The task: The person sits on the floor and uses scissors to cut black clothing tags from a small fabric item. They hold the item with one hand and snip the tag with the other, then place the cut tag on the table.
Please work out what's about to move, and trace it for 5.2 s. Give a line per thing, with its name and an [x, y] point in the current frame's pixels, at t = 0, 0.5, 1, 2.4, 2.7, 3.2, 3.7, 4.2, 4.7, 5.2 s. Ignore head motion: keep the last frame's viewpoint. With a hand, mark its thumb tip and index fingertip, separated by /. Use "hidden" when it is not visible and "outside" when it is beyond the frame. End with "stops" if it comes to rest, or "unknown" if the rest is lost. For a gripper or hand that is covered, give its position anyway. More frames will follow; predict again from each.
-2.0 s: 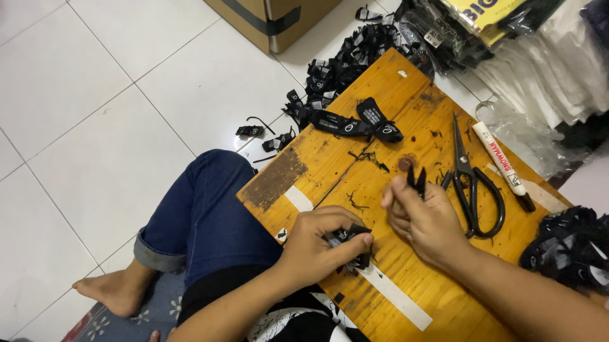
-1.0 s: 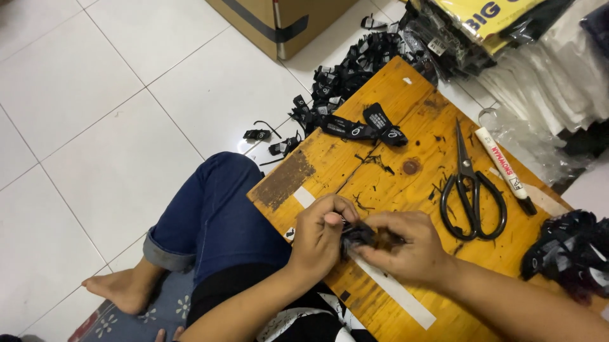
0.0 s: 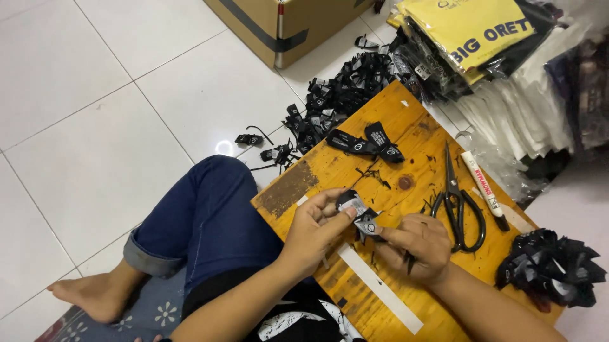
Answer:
black fabric piece with clothing tags: [360, 218] [364, 225] [368, 233] [365, 229] [369, 228] [363, 229] [362, 230] [361, 226] stops
small black thread snips: [409, 260] [416, 231] [414, 220] [411, 221] [418, 222] [413, 217] [419, 207] [382, 222] stops
left hand: [353, 211]/[352, 191] [364, 220]/[354, 195] [360, 227]/[350, 207] [356, 215]/[360, 210] [363, 215]/[367, 207] [373, 237]/[372, 228] [371, 240]/[371, 233] [370, 232]/[370, 221] stops
right hand: [379, 232]/[380, 232] [386, 235]/[383, 215] [370, 221]/[370, 214] [381, 243]/[378, 224] [381, 225]/[379, 224] [377, 222]/[374, 225] [390, 209]/[385, 213] [390, 208]/[376, 238] [387, 206]/[389, 247] [389, 208]/[394, 248]

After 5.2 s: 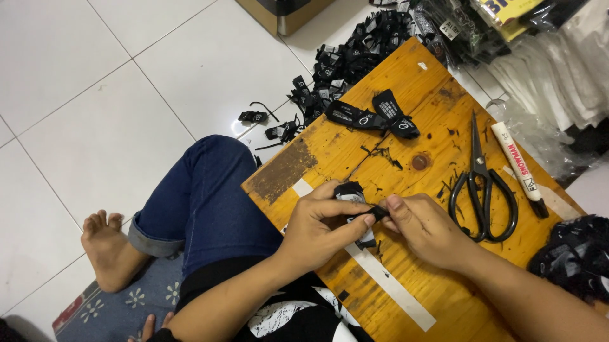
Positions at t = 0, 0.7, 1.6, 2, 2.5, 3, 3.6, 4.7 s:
black fabric piece with clothing tags: [359, 215] [356, 208] [356, 206] [390, 185] [461, 116] [534, 137] [497, 133] [556, 117]
small black thread snips: [383, 212] [416, 211] [419, 214] [424, 239] [575, 170] outside outside outside
left hand: [371, 222]/[373, 208] [351, 204]/[364, 199] [363, 219]/[334, 147] [404, 202]/[407, 168] [469, 121]/[482, 138] [546, 99]/[518, 161] [511, 122]/[528, 133] [565, 122]/[560, 58]
right hand: [395, 193]/[401, 239] [372, 224]/[370, 214] [371, 225]/[379, 214] [404, 218]/[415, 228] [498, 162]/[529, 134] [541, 126]/[546, 118] [556, 120]/[539, 109] [587, 122]/[584, 129]

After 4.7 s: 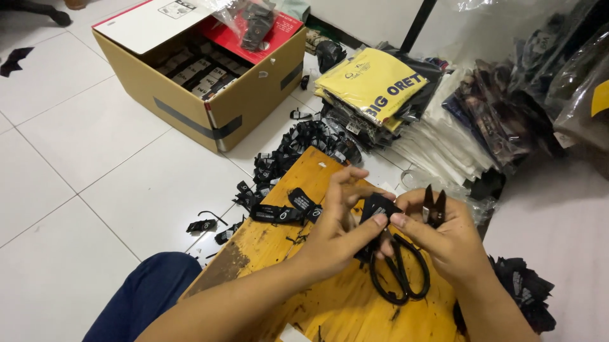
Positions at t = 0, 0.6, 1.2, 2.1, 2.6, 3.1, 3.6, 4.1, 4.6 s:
black fabric piece with clothing tags: [377, 215] [377, 207] [365, 206] [359, 205] [359, 205] [359, 205] [361, 206] [364, 210] [365, 211]
small black thread snips: [433, 209] [440, 210] [414, 214] [391, 209] stops
left hand: [382, 217]/[367, 177] [382, 218]/[379, 221] [380, 206]/[384, 206] [379, 202]/[380, 193] [377, 204]/[377, 197] [376, 205]/[377, 197] [377, 207]/[375, 199] [381, 213]/[379, 206] [380, 215]/[379, 208]
right hand: [391, 216]/[395, 220] [391, 218]/[395, 201] [421, 191]/[394, 232] [403, 193]/[392, 238] [402, 195]/[393, 241] stops

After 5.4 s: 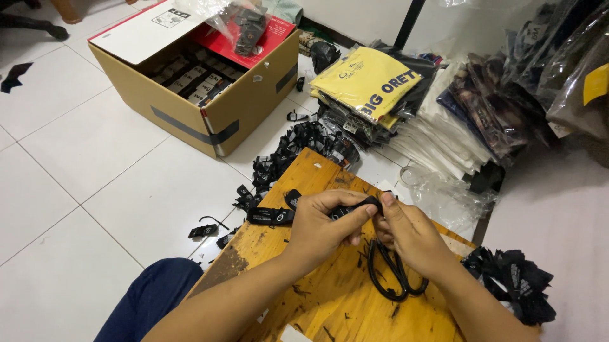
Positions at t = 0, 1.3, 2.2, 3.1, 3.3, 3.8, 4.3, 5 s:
small black thread snips: [380, 209] [424, 199] [380, 205] [380, 207] [379, 207] [380, 207] [380, 208] [382, 203]
right hand: [387, 189]/[387, 238] [387, 200]/[384, 194] [388, 189]/[384, 241] [385, 190]/[384, 246] [387, 190]/[385, 243] [387, 185]/[390, 234] [383, 187]/[389, 239] [397, 181]/[389, 231]

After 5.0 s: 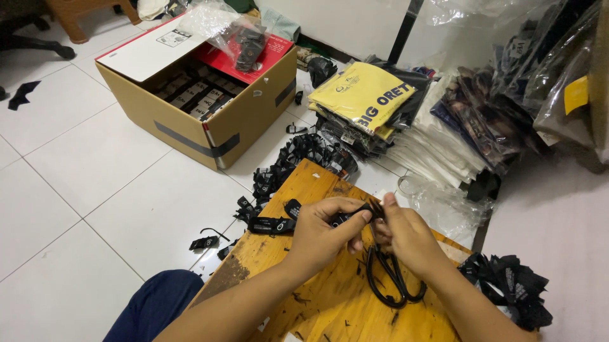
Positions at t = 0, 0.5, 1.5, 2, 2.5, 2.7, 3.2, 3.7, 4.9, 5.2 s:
black fabric piece with clothing tags: [352, 214] [356, 210] [353, 214] [354, 214] [359, 211] [356, 213] [357, 210] [364, 217] [359, 223] [358, 217]
small black thread snips: [378, 211] [405, 202] [375, 214] [374, 214] [402, 193] [408, 209] [403, 235] [412, 213] [407, 210] [411, 202]
left hand: [369, 215]/[369, 212] [357, 204]/[369, 206] [367, 211]/[371, 212] [368, 212]/[372, 212] [356, 207]/[368, 209] [352, 201]/[370, 207] [356, 206]/[353, 169] [366, 215]/[358, 172] [367, 219]/[369, 219] [364, 219]/[363, 223]
right hand: [392, 190]/[386, 238] [386, 208]/[375, 207] [382, 196]/[384, 250] [381, 196]/[385, 248] [403, 188]/[375, 206] [370, 212]/[374, 200] [372, 227]/[361, 230] [374, 209]/[378, 206] [370, 212]/[368, 199] [378, 205]/[375, 202]

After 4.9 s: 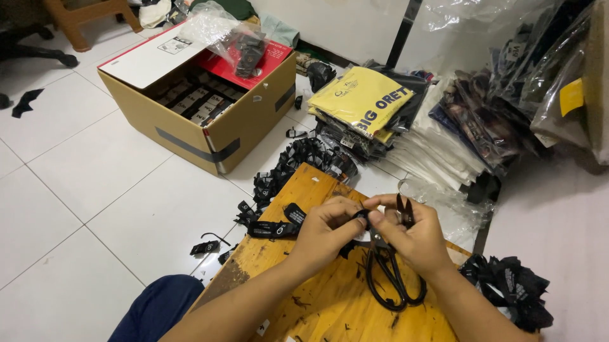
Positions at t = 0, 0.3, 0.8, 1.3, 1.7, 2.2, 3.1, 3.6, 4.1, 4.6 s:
black fabric piece with clothing tags: [358, 226] [356, 221] [347, 213] [349, 213] [348, 214] [345, 210] [347, 213] stops
small black thread snips: [405, 213] [409, 205] [384, 209] [372, 214] stops
left hand: [366, 222]/[368, 223] [363, 222]/[362, 226] [358, 212]/[358, 213] [360, 213]/[361, 215] [360, 214]/[360, 216] [358, 211]/[360, 210] [360, 214]/[360, 211] [362, 212]/[361, 216] [362, 216]/[363, 216] [364, 218]/[364, 219]
right hand: [368, 216]/[366, 203] [377, 208]/[373, 206] [394, 190]/[370, 229] [377, 199]/[373, 242] [376, 200]/[376, 244] [377, 195]/[371, 240] [377, 199]/[375, 243] [379, 200]/[375, 244] [378, 203]/[378, 249] [377, 204]/[382, 250]

